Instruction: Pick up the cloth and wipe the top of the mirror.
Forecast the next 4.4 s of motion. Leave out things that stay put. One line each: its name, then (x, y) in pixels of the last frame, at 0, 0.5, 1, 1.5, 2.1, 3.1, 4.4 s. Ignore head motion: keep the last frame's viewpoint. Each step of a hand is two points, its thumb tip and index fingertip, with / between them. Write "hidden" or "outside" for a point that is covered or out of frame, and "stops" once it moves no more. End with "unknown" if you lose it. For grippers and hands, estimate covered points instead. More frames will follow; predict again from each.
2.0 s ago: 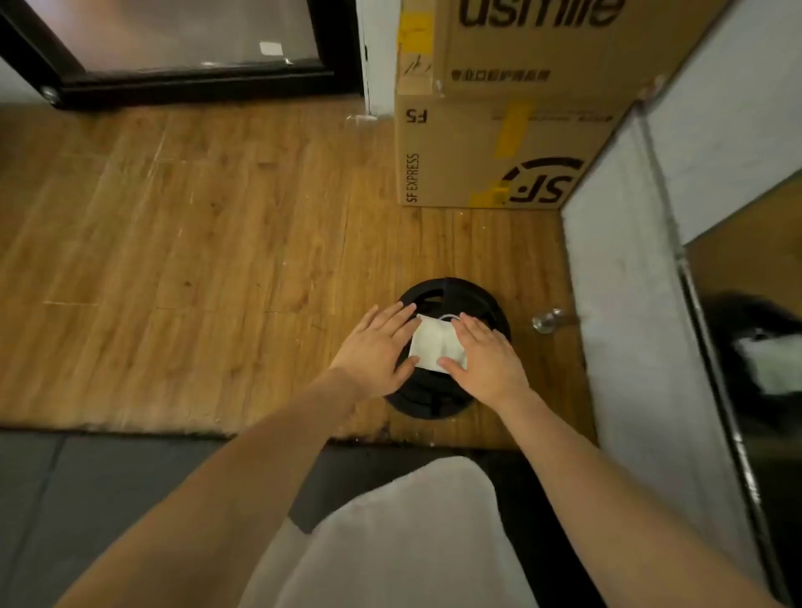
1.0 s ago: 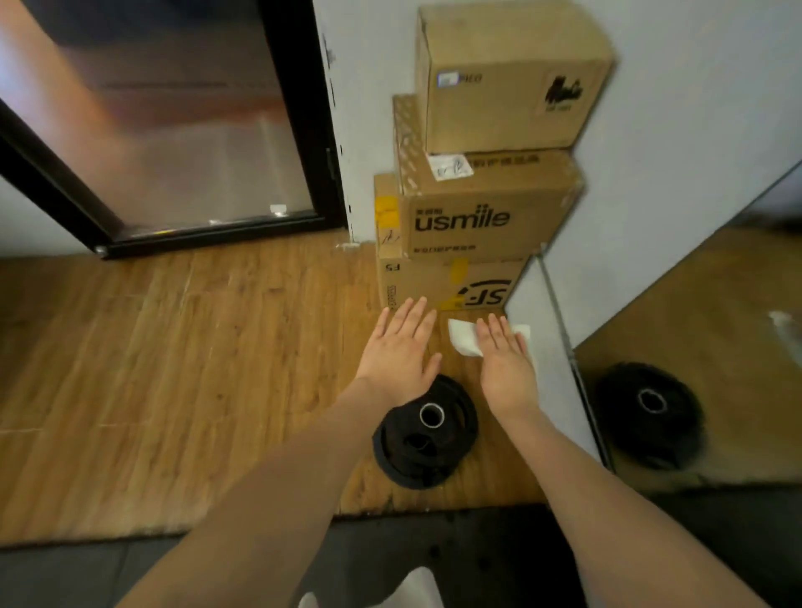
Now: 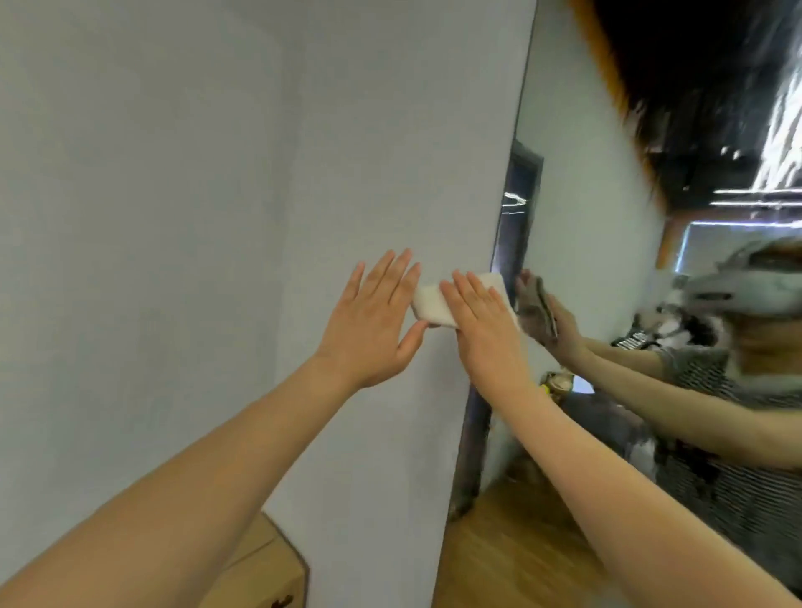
white folded cloth: (459, 302) (539, 162) (568, 161) (583, 136) (586, 103) outside outside
left hand: (422, 322)/(406, 278) (491, 196)/(479, 145) (517, 204)/(528, 149) (545, 201)/(551, 148) (539, 128)/(537, 75) (516, 80)/(514, 33) (514, 87)/(511, 37)
right hand: (463, 326)/(449, 292) (556, 176)/(532, 136) (536, 179)/(548, 148) (567, 162)/(575, 103) (559, 144)/(575, 61) outside outside

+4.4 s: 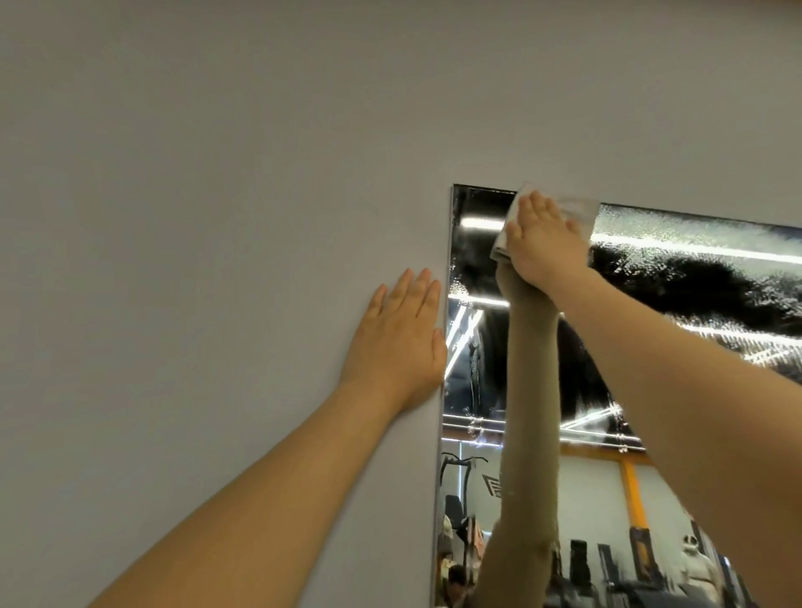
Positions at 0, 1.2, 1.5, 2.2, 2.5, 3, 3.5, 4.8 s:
white folded cloth: (546, 229) (561, 234) (564, 235) (575, 239) (558, 240) (591, 242) (580, 238) (532, 231)
left hand: (438, 318)/(435, 264) (442, 324)/(440, 267) (525, 284)/(528, 234) (581, 247)/(562, 228) (580, 242)/(579, 202) (630, 242)/(610, 202) (622, 239)/(596, 201) (567, 229)/(541, 196)
right hand: (514, 218)/(526, 191) (531, 227)/(537, 196) (539, 243)/(535, 210) (729, 272)/(731, 237) stops

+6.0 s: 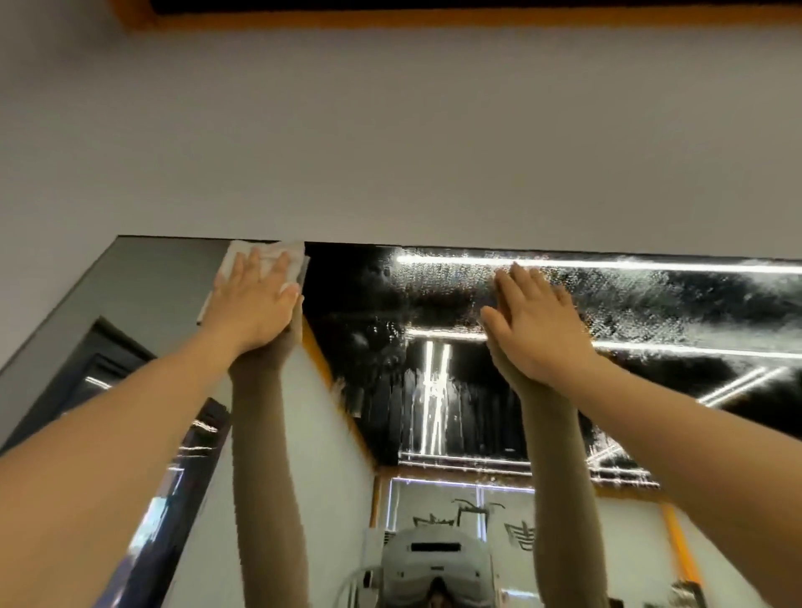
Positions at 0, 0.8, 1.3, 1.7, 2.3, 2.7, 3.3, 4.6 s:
white folded cloth: (257, 282) (346, 279) (387, 278) (357, 279) (348, 280) (410, 279) (333, 281) (437, 284)
left hand: (289, 281)/(283, 246) (379, 273)/(367, 240) (435, 265)/(404, 239) (376, 268)/(367, 235) (371, 274)/(361, 237) (444, 272)/(421, 234) (360, 273)/(344, 239) (472, 279)/(451, 241)
right hand: (484, 303)/(500, 262) (485, 301)/(500, 264) (486, 301)/(502, 262) (487, 302)/(501, 262) (487, 302)/(500, 264) (486, 301)/(500, 264) (488, 302)/(501, 264) (512, 300)/(514, 282)

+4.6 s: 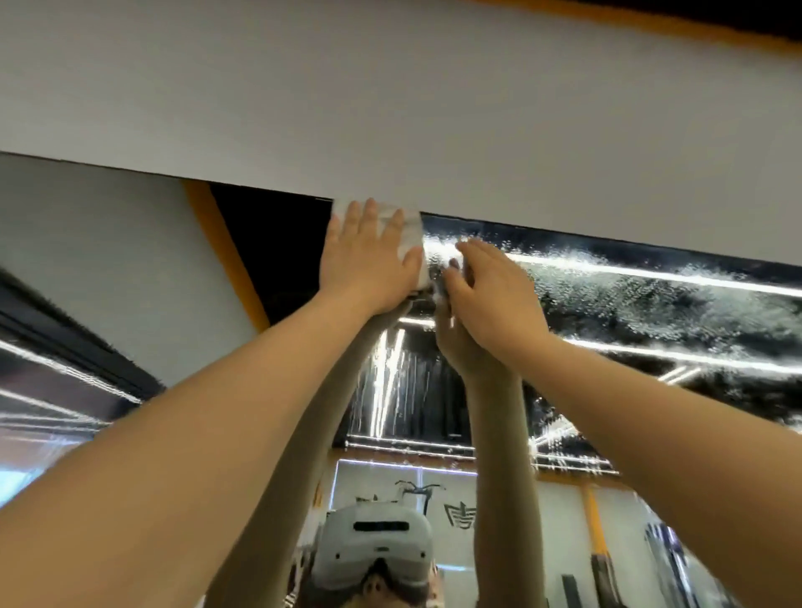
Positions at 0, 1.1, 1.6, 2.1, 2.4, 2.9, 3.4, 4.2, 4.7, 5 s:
white folded cloth: (378, 244) (475, 262) (434, 252) (429, 244) (496, 256) (431, 250) (536, 265) (501, 257) (442, 246) (493, 257)
left hand: (416, 242)/(397, 200) (515, 258)/(503, 218) (471, 242)/(454, 205) (459, 235)/(443, 199) (537, 252)/(516, 211) (465, 245)/(450, 208) (584, 264)/(562, 220) (547, 253)/(521, 214) (480, 240)/(458, 204) (541, 250)/(511, 211)
right hand: (453, 265)/(459, 249) (608, 291)/(620, 255) stops

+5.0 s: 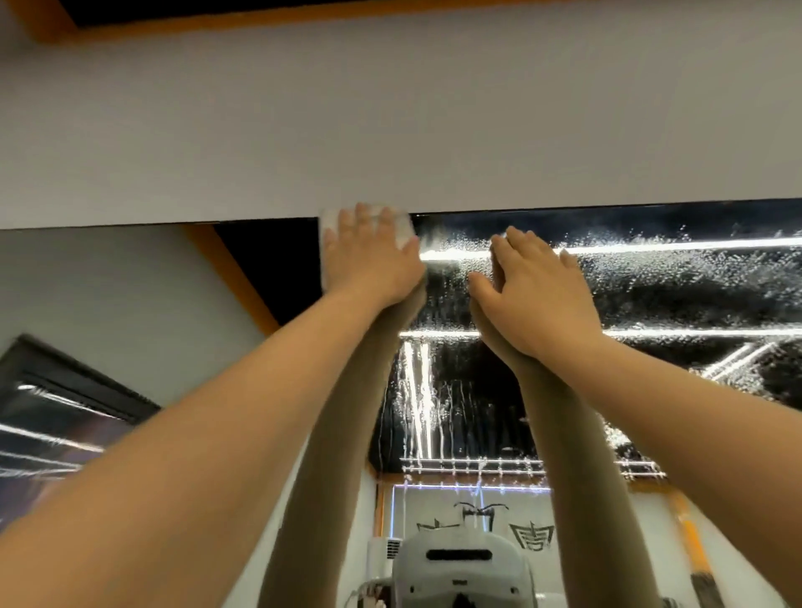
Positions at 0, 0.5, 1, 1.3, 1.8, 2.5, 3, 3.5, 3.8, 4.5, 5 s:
white folded cloth: (367, 249) (407, 248) (408, 253) (406, 254) (485, 251) (514, 244) (447, 249) (532, 245) (436, 253) (530, 251) (553, 245)
left hand: (409, 234)/(381, 199) (449, 239)/(424, 200) (447, 245)/(427, 203) (442, 246)/(424, 207) (533, 241)/(508, 200) (570, 233)/(532, 194) (490, 240)/(461, 203) (576, 239)/(550, 200) (468, 242)/(450, 210) (568, 251)/(553, 206) (614, 245)/(582, 199)
right hand: (474, 267)/(495, 226) (470, 268)/(490, 228) (663, 253)/(682, 208) (673, 252)/(690, 208) (673, 253)/(687, 208) (679, 252)/(692, 209) stops

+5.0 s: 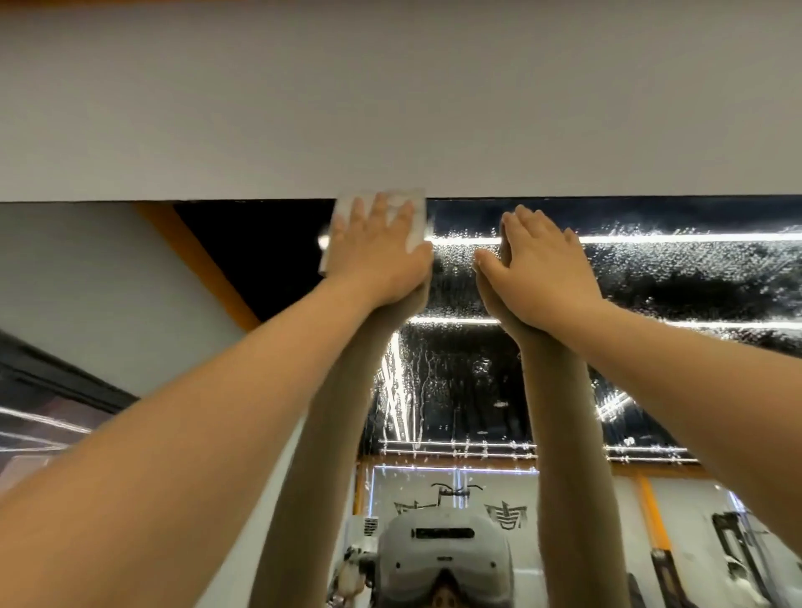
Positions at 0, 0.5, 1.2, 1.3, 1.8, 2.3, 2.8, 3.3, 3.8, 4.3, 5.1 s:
white folded cloth: (377, 234) (401, 233) (411, 245) (411, 244) (431, 242) (418, 241) (541, 233) (512, 232) (479, 230) (547, 226) (507, 234)
left hand: (428, 236)/(409, 190) (454, 235)/(432, 188) (466, 243)/(434, 198) (463, 246)/(431, 201) (491, 237)/(449, 197) (468, 235)/(431, 202) (601, 228)/(563, 188) (577, 222)/(532, 187) (507, 223)/(492, 187) (580, 219)/(562, 185) (543, 229)/(524, 192)
right hand: (480, 245)/(507, 206) (477, 244)/(504, 204) (655, 253)/(660, 208) (655, 249)/(661, 206) (666, 250)/(669, 206) stops

